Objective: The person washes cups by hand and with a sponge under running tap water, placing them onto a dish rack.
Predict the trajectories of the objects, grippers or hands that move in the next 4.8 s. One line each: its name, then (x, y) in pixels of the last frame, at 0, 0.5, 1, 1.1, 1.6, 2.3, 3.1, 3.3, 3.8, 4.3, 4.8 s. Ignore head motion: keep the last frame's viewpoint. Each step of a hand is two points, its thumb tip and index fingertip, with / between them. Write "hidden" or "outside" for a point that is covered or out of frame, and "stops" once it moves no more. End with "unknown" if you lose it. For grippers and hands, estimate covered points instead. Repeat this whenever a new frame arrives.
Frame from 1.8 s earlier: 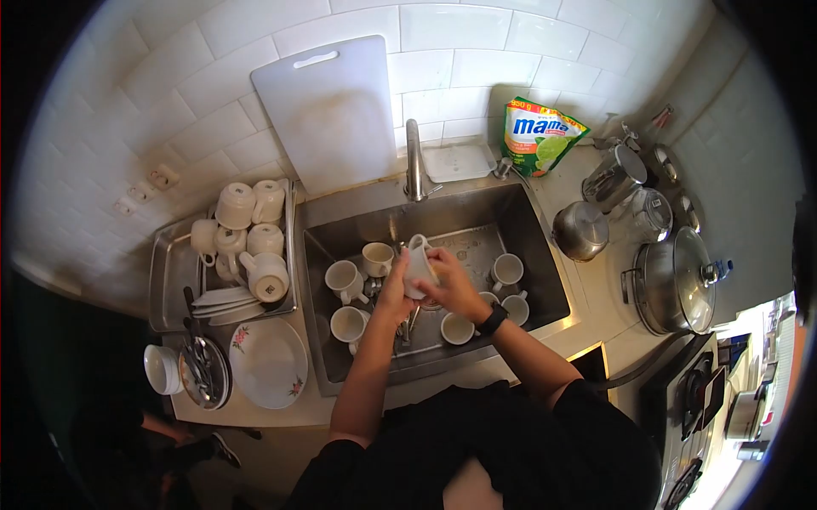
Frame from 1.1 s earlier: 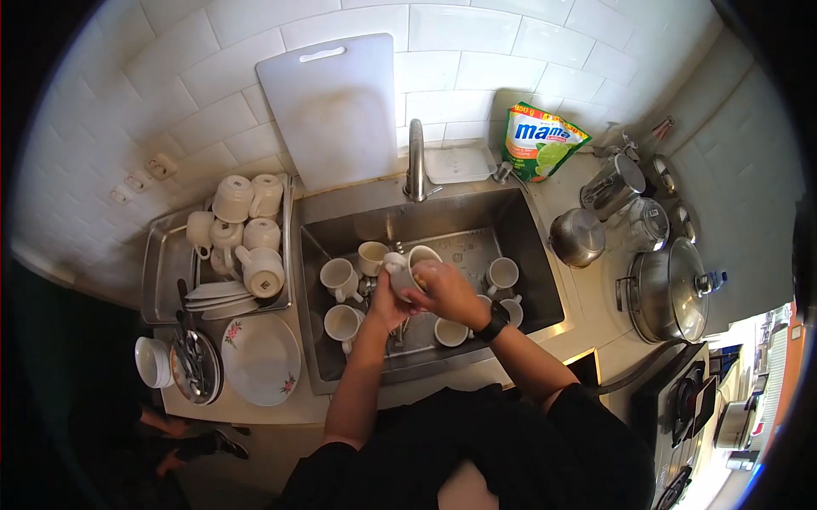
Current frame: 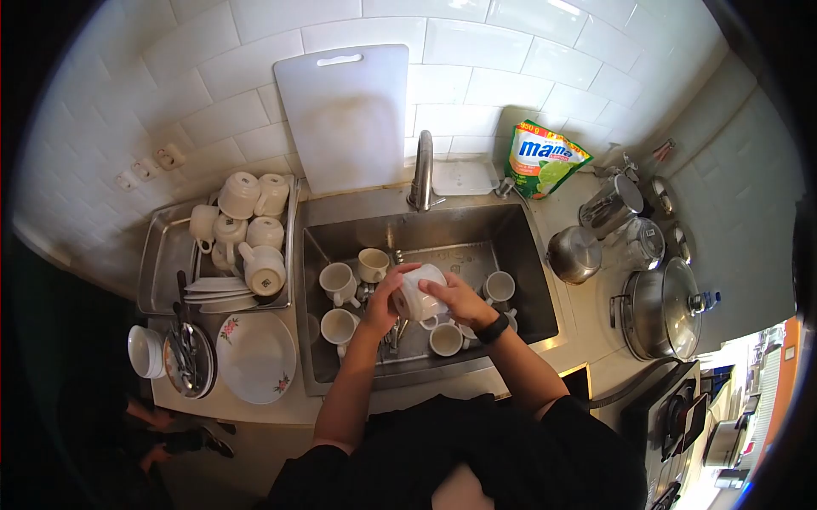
white ceramic cup: (420, 292) (425, 280) (416, 279) (422, 282) (419, 270) (422, 286) (411, 280) (409, 284) (415, 279) (418, 276) (407, 265)
yellow and purple sponge: hidden hidden (416, 257) (424, 245) hidden hidden hidden hidden hidden (469, 174) (458, 173)
left hand: (400, 277)/(414, 268) (404, 280)/(415, 269) (415, 293)/(414, 277) (419, 297)/(418, 280) (409, 283)/(411, 263) (409, 287)/(415, 272) (393, 266)/(405, 258) (401, 289)/(404, 261) (393, 265)/(413, 270) (389, 262)/(419, 264) (375, 253)/(407, 252)
right hand: (425, 282)/(412, 284) (437, 253)/(421, 256) (425, 285)/(416, 269) (433, 271)/(425, 255) (438, 248)/(414, 244) (426, 272)/(416, 259) (407, 309)/(405, 287) (406, 297)/(398, 291) (409, 297)/(410, 282) (474, 167)/(471, 169) (438, 205)/(436, 210)

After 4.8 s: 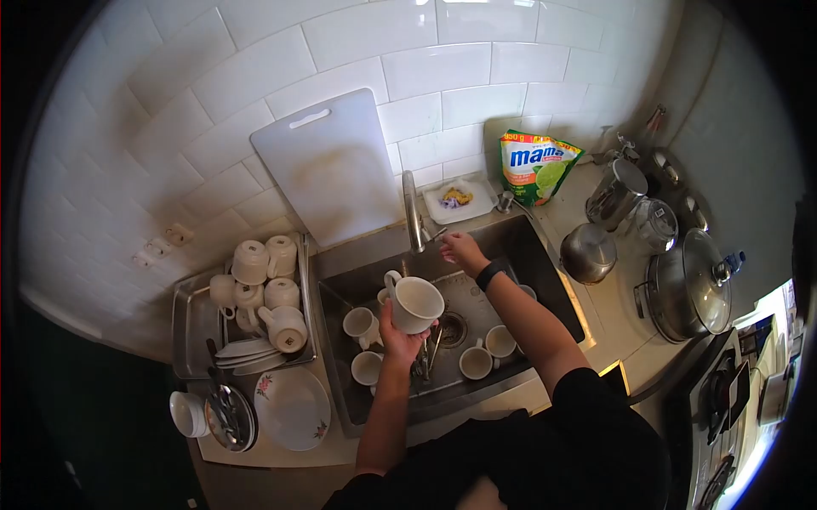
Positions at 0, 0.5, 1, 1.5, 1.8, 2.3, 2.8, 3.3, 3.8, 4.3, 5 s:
white ceramic cup: (416, 305) (418, 301) (417, 299) (416, 296) (416, 291) (443, 284) (420, 281) (403, 273) (415, 282) (419, 272) (417, 285)
left hand: (383, 300)/(415, 292) (386, 296)/(418, 290) (384, 295)/(418, 288) (385, 292)/(416, 285) (387, 286)/(414, 280) (450, 281)/(439, 262) (408, 265)/(405, 266) (412, 271)/(387, 260) (394, 272)/(415, 270) (395, 260)/(410, 258) (392, 281)/(413, 272)
right hand: (441, 236)/(440, 241) (425, 236)/(425, 233) (423, 238)/(426, 233) (424, 238)/(426, 232) (428, 237)/(431, 233) (449, 263)/(434, 266) (420, 255)/(411, 260) (407, 250)/(399, 256) (400, 282)/(408, 284) (427, 271)/(423, 271) (402, 307)/(409, 295)

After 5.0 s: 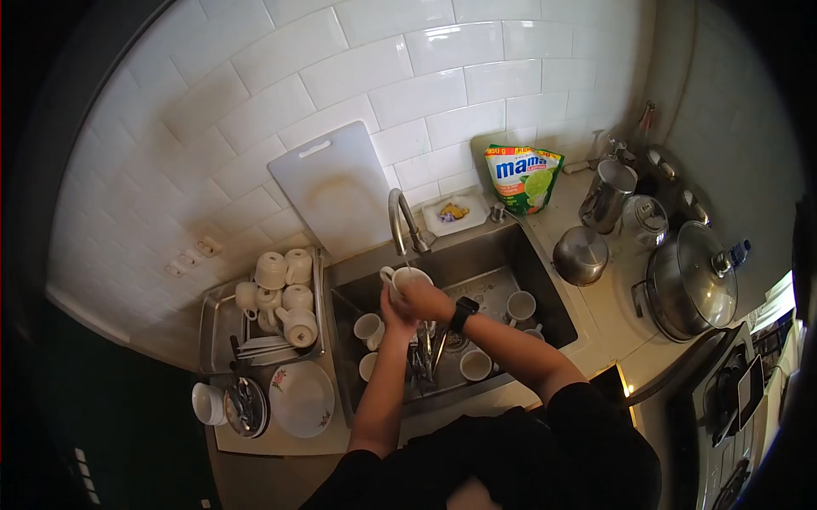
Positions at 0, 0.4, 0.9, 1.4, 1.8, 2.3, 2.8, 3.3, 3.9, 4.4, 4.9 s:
white ceramic cup: (408, 287) (408, 287) (413, 285) (429, 280) (423, 277) (422, 279) (419, 282) (400, 281) (404, 283) (407, 289) (413, 287)
left hand: (387, 284)/(407, 276) (389, 283)/(411, 282) (394, 272)/(408, 271) (439, 272)/(425, 260) (413, 259)/(427, 267) (407, 258)/(414, 261) (400, 268)/(415, 271) (383, 272)/(399, 269) (385, 287)/(405, 275) (390, 283)/(410, 279) (389, 285)/(402, 274)
right hand: (394, 305)/(401, 296) (398, 297)/(403, 286) (410, 275)/(412, 279) (444, 266)/(430, 266) (432, 268)/(421, 271) (426, 277)/(425, 277) (417, 279)/(414, 281) (388, 275)/(394, 271) (405, 310)/(416, 299) (399, 293)/(403, 286) (400, 286)/(405, 281)

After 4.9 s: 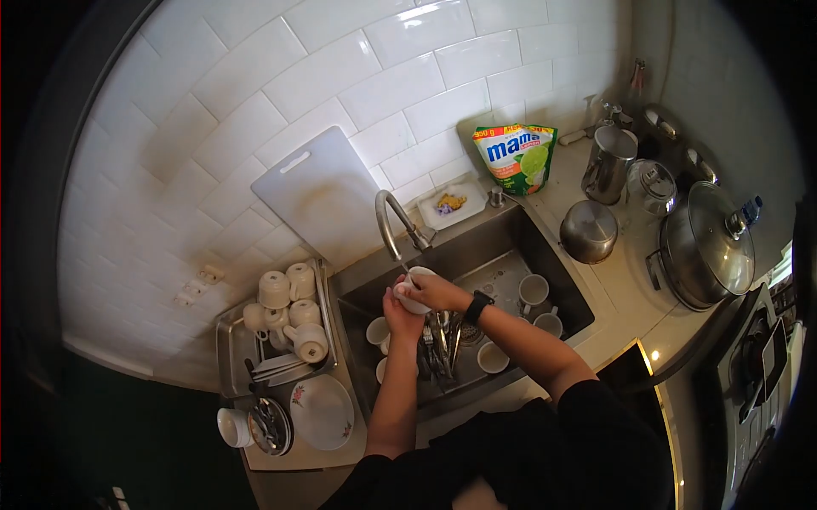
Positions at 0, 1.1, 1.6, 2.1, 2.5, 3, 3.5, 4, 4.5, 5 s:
white ceramic cup: (416, 289) (413, 289) (405, 292) (415, 289) (432, 286) (435, 281) (427, 282) (430, 288) (412, 282) (412, 286)
left hand: (391, 290)/(403, 276) (391, 284)/(415, 281) (384, 283)/(403, 275) (403, 280)/(403, 273) (428, 271)/(421, 269) (425, 279)/(431, 263) (420, 271)/(419, 271) (419, 285)/(419, 276) (390, 278)/(413, 273) (387, 289)/(420, 277)
right hand: (401, 291)/(407, 284) (400, 294)/(421, 295) (398, 281)/(408, 286) (405, 274)/(404, 282) (436, 272)/(425, 274) (432, 296)/(433, 289) (434, 280)/(425, 275) (439, 276)/(427, 276) (398, 287)/(412, 283) (409, 309)/(413, 301)

